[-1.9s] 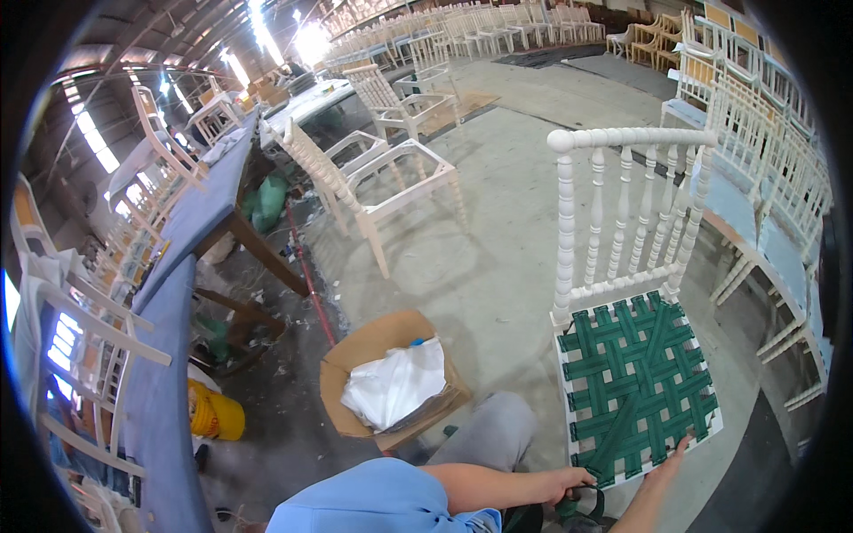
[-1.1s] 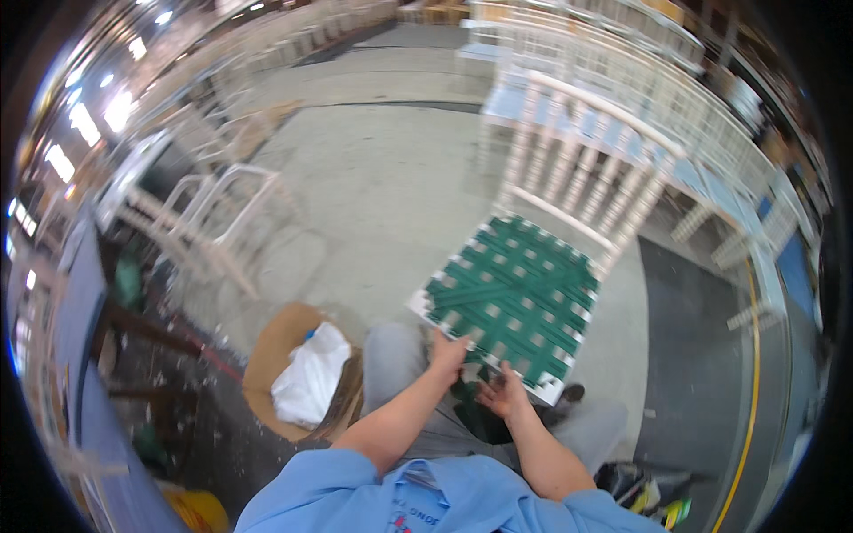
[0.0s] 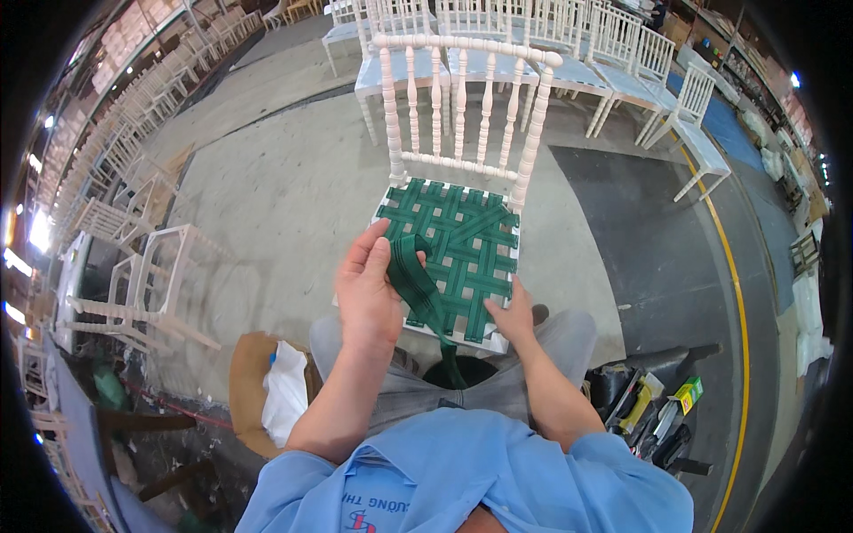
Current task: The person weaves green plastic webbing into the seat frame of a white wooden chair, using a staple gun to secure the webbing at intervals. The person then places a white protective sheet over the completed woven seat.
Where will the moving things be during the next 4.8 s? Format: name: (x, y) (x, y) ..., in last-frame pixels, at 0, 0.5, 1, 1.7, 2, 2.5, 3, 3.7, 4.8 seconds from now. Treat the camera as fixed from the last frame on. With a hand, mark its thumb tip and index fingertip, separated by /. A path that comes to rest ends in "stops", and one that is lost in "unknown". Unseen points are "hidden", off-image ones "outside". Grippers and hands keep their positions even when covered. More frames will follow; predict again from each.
green webbing strap: (418, 286) (406, 269) (450, 298) (435, 273) (423, 261) (422, 256) (403, 231) (420, 251) (427, 253)
left hand: (378, 237)/(385, 221) (375, 252)/(383, 222) (403, 253)/(404, 249) (437, 256)/(435, 254) (423, 238)/(418, 241) (417, 253)/(415, 264) (367, 187)/(362, 195) (357, 249)/(358, 255) (416, 262)/(420, 249)
right hand: (487, 302)/(515, 273) (435, 329)/(427, 317) (490, 337)/(488, 335) (438, 274)/(431, 272) (432, 250)/(423, 258) (438, 243)/(420, 250) (455, 267)/(462, 258) (488, 306)/(509, 288) (433, 245)/(435, 240)

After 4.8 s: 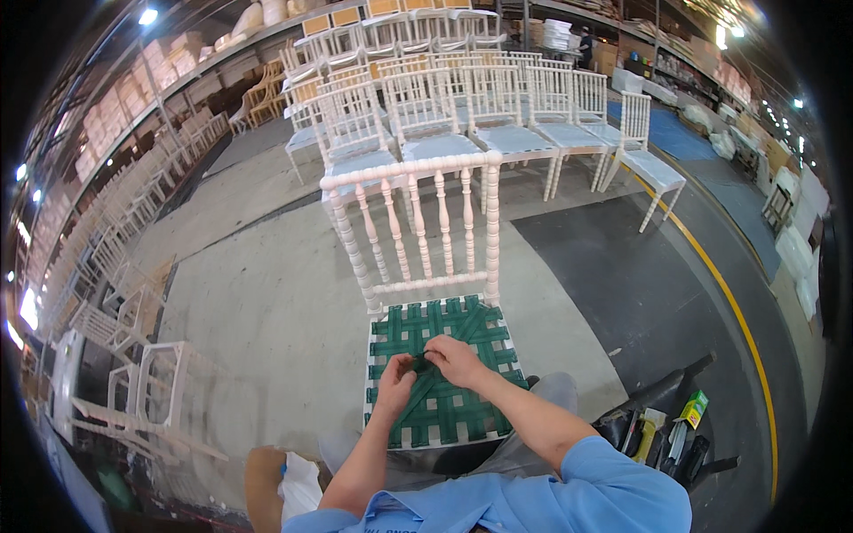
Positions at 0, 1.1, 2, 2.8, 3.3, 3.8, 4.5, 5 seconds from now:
green webbing strap: (421, 362) (410, 359) (392, 332) (404, 343) (415, 357) (417, 351) stops
yellow pneumatic staple gun: (645, 434) (645, 434) hidden hidden (641, 416) (646, 402) (394, 307) (394, 313)
left hand: (413, 370)/(415, 359) (416, 364)/(414, 357) (398, 340)/(395, 331) (392, 339)/(387, 328) (388, 333)/(387, 326) (397, 335)/(391, 326) stops
right hand: (426, 354)/(426, 349) (412, 349)/(410, 345) (393, 319)/(393, 317) (421, 321)/(420, 315) (644, 412)/(653, 419) (645, 420)/(658, 396) (388, 308)/(397, 308) (390, 315)/(399, 315)

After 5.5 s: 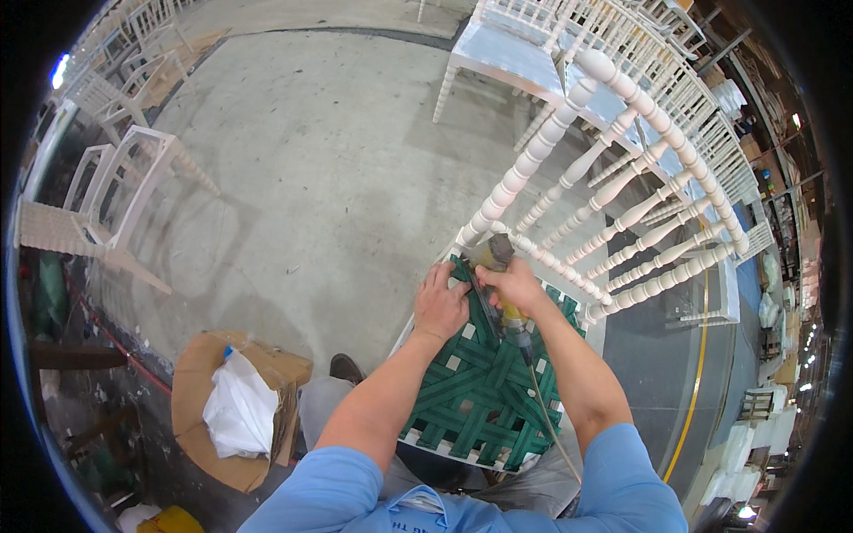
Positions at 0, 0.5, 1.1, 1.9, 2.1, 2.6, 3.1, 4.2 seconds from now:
white wooden chair with green woven seat: (498, 346) (498, 346) (498, 346) (498, 346) (498, 297) (507, 315) (490, 276) (508, 273)
green webbing strap: (481, 320) (481, 319) (488, 309) (498, 394) (498, 394) (498, 394) (480, 348) (524, 414)
yellow pneumatic staple gun: (501, 284) (501, 285) (532, 292) outside hidden hidden hidden outside
left hand: (462, 296)/(469, 285) (460, 296)/(467, 285) (463, 295)/(469, 286) (489, 448)/(480, 459) (488, 434)/(471, 431) (466, 406)/(460, 402) (437, 398)/(426, 371) (482, 398)/(485, 407)
right hand: (477, 269)/(483, 275) (474, 273)/(483, 275) (507, 280)/(511, 278) (609, 514)/(604, 511) (602, 491)/(595, 488) (587, 417)/(596, 406) (467, 372)/(500, 351) (516, 461)/(514, 471)

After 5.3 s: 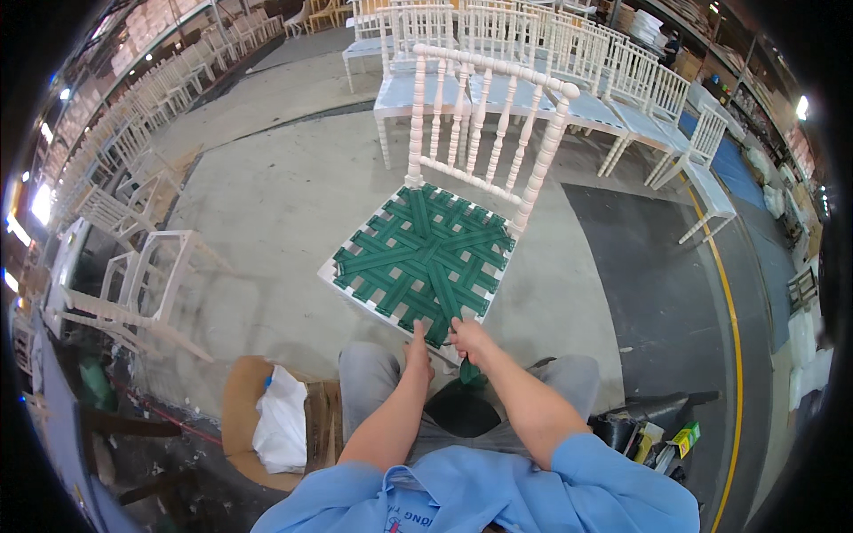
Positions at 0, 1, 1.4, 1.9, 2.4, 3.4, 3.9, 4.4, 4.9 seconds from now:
green webbing strap: (449, 304) (452, 323) (451, 318) (448, 321) (444, 331) (453, 309) (454, 309) (451, 300) (439, 322)
yellow pneumatic staple gun: (645, 442) (645, 442) (645, 442) (645, 442) (635, 451) (494, 345) (469, 342) (457, 343) (495, 344)
left hand: (420, 318)/(413, 337) (409, 308)/(408, 324) (456, 352)/(447, 365) (467, 355)/(448, 367) (453, 362)/(433, 363) (467, 365)/(455, 361) (469, 365)/(460, 362) (470, 364)/(459, 363) (445, 314)/(456, 325)
right hand: (451, 315)/(448, 328) (465, 371)/(463, 387) (459, 364)/(457, 372) (451, 370)/(451, 369) (642, 426)/(647, 428) (492, 333)/(497, 341) (462, 333)/(472, 336) (452, 337)/(461, 340) (495, 336)/(498, 339)

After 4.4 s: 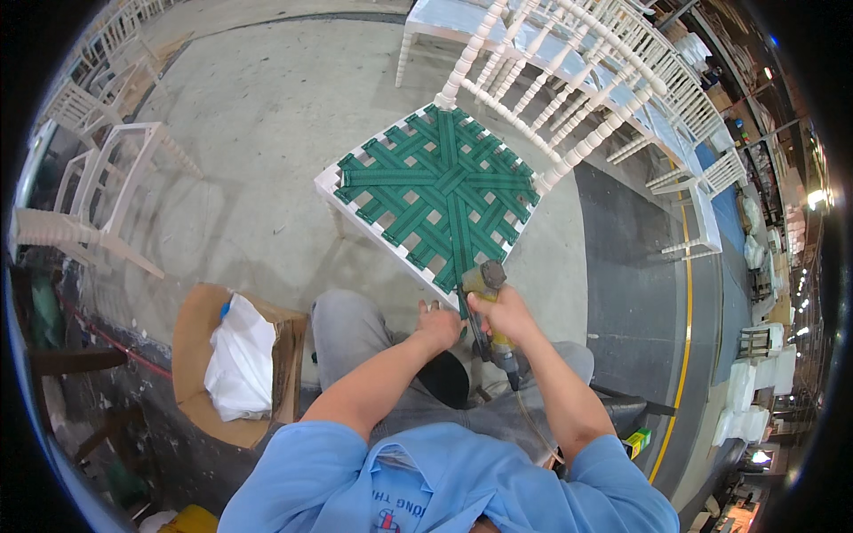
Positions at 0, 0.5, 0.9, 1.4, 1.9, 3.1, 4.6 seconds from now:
green webbing strap: (461, 251) (458, 276) (458, 272) (457, 269) (456, 266) (445, 283) (462, 286)
yellow pneumatic staple gun: (489, 309) (531, 322) (507, 310) (497, 308) (490, 308) (595, 440) (608, 434)
red-handled scissors: (582, 490) (582, 490) (582, 490) (582, 490) (582, 490) (582, 490) (515, 315)
left hand: (467, 324)/(452, 320) (463, 267)/(470, 282) (465, 250)/(472, 264) (464, 250)/(472, 263) (464, 249)/(472, 262) (454, 296)/(447, 263) (472, 260)/(474, 270)
right hand: (468, 296)/(474, 300) (519, 305)/(518, 309) (491, 297)/(493, 301) (479, 295)/(483, 302) (472, 296)/(477, 303) (611, 422)/(596, 424) (511, 334)/(519, 304)

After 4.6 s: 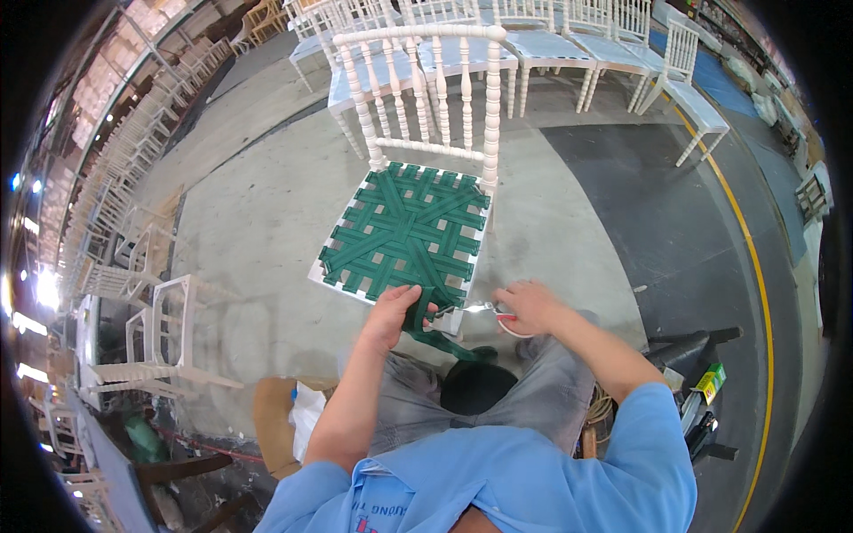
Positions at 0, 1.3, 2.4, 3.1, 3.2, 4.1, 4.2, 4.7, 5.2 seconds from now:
white wooden chair with green woven seat: (418, 203) (418, 203) (442, 226) (463, 232) (460, 233) (453, 236) (457, 236) (444, 246) (431, 237)
green webbing strap: (420, 309) (498, 383) (481, 392) hidden hidden hidden hidden hidden hidden
red-handled scissors: (490, 312) (661, 388) hidden hidden hidden hidden hidden hidden hidden
white protective sheet: (308, 416) (308, 416) (308, 416) (308, 416) (308, 416) (310, 425) (309, 424) (287, 426) (373, 379)
left hand: (418, 285)/(429, 291) (498, 386)/(499, 386) (456, 310)/(462, 311) (337, 361)/(345, 356) (315, 385)/(322, 384) (321, 446)/(327, 448) (312, 449)/(318, 452) (319, 426)/(314, 418) (427, 436)/(430, 423)
right hand: (501, 329)/(498, 300) (649, 384)/(668, 379) (651, 393)/(658, 380) (572, 328)/(573, 311) (553, 325)/(552, 307) (535, 336)/(539, 323) (535, 336)/(539, 322) (482, 337)/(479, 334) (409, 338)/(402, 340)

